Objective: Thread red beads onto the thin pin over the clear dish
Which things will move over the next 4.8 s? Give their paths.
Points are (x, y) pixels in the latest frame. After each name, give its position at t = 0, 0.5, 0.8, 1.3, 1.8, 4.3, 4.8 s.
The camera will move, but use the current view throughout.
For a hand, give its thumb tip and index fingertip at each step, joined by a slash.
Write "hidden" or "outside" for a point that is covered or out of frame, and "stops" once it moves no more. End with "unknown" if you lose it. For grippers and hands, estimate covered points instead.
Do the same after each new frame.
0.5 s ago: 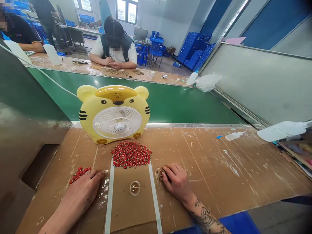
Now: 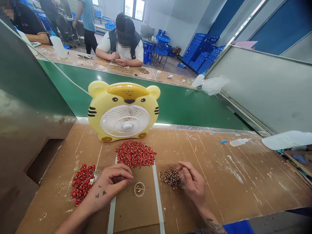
thin wooden pick: (140, 190) (142, 189) (138, 190) (139, 188) (140, 177) hidden (138, 188)
red bead: hidden (132, 181) (131, 178) (132, 178) (133, 176) (127, 170) (131, 170)
left hand: (129, 180)/(133, 182) (132, 181)/(132, 178) (132, 181)/(132, 177) (133, 180)/(133, 176) (133, 178)/(133, 175) (132, 173)/(133, 172) (129, 172)/(134, 170)
right hand: (182, 170)/(176, 166) (146, 189)/(145, 190) (141, 189)/(139, 192) (143, 188)/(141, 192) (148, 175)/(146, 180) (135, 172)/(136, 169) (136, 171)/(135, 175)

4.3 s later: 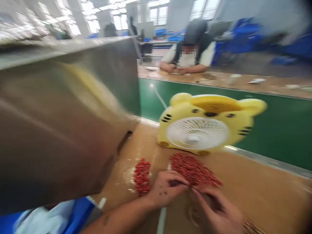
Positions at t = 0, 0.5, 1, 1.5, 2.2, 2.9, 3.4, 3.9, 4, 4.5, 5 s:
thin wooden pick: hidden (201, 216) (201, 216) (201, 216) (205, 217) (203, 217) (202, 217) (204, 199) (203, 200) (203, 219) (203, 219)
red bead: hidden hidden hidden hidden hidden (190, 184) (191, 189) (194, 194) (194, 195) (193, 193) (193, 191)
left hand: (196, 194)/(198, 193) (190, 190)/(197, 191) (190, 189)/(197, 193) (191, 191)/(198, 193) (154, 163)/(155, 169) (191, 184)/(189, 180) (192, 191)/(191, 186) (195, 197)/(194, 194) (195, 199)/(194, 195) (194, 197)/(193, 193) (195, 194)/(192, 190)
right hand: (199, 194)/(199, 192) (200, 194)/(199, 199) (199, 194)/(197, 199) (198, 194)/(196, 199) (216, 215)/(212, 212) (202, 214)/(203, 223) (211, 217)/(212, 226) (219, 204)/(216, 210) (217, 203)/(214, 209) (229, 219)/(228, 223) (238, 221)/(232, 224)

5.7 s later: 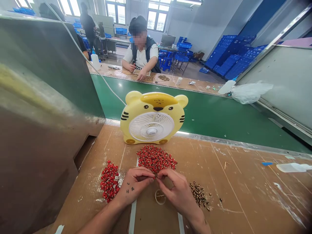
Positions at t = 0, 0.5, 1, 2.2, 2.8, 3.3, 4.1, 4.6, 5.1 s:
thin wooden pick: (161, 196) (161, 196) (161, 196) (160, 197) (161, 196) (161, 197) (159, 196) (166, 186) (161, 182)
left hand: (154, 180)/(157, 179) (152, 178)/(154, 177) (142, 171)/(147, 163) (121, 162)/(125, 164) (136, 174)/(142, 176) (134, 177)/(136, 181) (153, 181)/(151, 177) (154, 182)/(153, 179) (156, 183)/(155, 181)
right hand: (160, 179)/(159, 180) (157, 178)/(157, 182) (172, 168)/(173, 171) (165, 196)/(163, 201) (164, 194)/(164, 199) (164, 195)/(164, 198) (163, 193)/(165, 200) (174, 183)/(175, 192) (168, 180)/(168, 188)

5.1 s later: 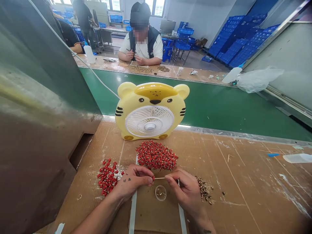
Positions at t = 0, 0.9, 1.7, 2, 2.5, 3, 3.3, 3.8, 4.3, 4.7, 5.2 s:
thin wooden pick: (160, 178) (161, 191) stops
red bead: (153, 178) (153, 176) (151, 172) (151, 171) (151, 173) (152, 176) (157, 174) hidden hidden hidden hidden
left hand: (155, 181)/(154, 178) (154, 178)/(152, 175) (152, 174)/(151, 171) (151, 174)/(151, 171) (153, 176)/(152, 173) (152, 176)/(153, 175) (155, 178)/(156, 168) (119, 168)/(122, 174) (129, 173)/(131, 178) (128, 176)/(133, 180) (145, 169)/(145, 165)
right hand: (167, 177)/(168, 184) (195, 178)/(189, 178) (184, 178)/(181, 181) (160, 175)/(159, 178) (157, 175)/(156, 178) (155, 176)/(157, 180) (160, 173)/(162, 176) (180, 162)/(178, 164) (176, 191)/(173, 191) (168, 192)/(165, 191) (163, 186)/(163, 192)

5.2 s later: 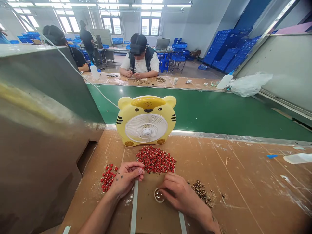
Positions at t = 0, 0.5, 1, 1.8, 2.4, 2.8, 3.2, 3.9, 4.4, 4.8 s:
thin wooden pick: (159, 194) (160, 192) (159, 193) (160, 182) (158, 182) (162, 193) (159, 196) (160, 183) (164, 185) (160, 194)
red bead: hidden (144, 175) (147, 177) (150, 180) stops
left hand: (143, 170)/(144, 167) (144, 174)/(144, 174) (148, 179)/(147, 176) (151, 183)/(152, 180) (151, 183)/(152, 181) (150, 182)/(150, 178) (150, 182)/(150, 178) (152, 184)/(153, 182) (151, 183)/(152, 181) (149, 181)/(150, 179)
right hand: (161, 188)/(162, 194) (163, 189)/(164, 196) (163, 191)/(165, 197) (166, 181)/(167, 187) (164, 181)/(164, 186) (165, 190)/(169, 196) (163, 192)/(165, 198) (166, 182)/(167, 188) (168, 182)/(172, 189) (207, 177)/(203, 178)

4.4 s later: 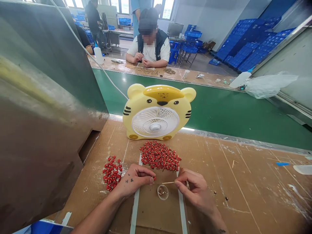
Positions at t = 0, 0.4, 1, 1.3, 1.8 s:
thin wooden pick: (168, 183) (164, 191) stops
small gold bead cap: hidden hidden hidden (200, 184) (156, 175)
right hand: (174, 181)/(178, 189) (215, 180)/(211, 180) (230, 198)/(228, 202) (203, 188)/(202, 189) (160, 175)/(158, 179)

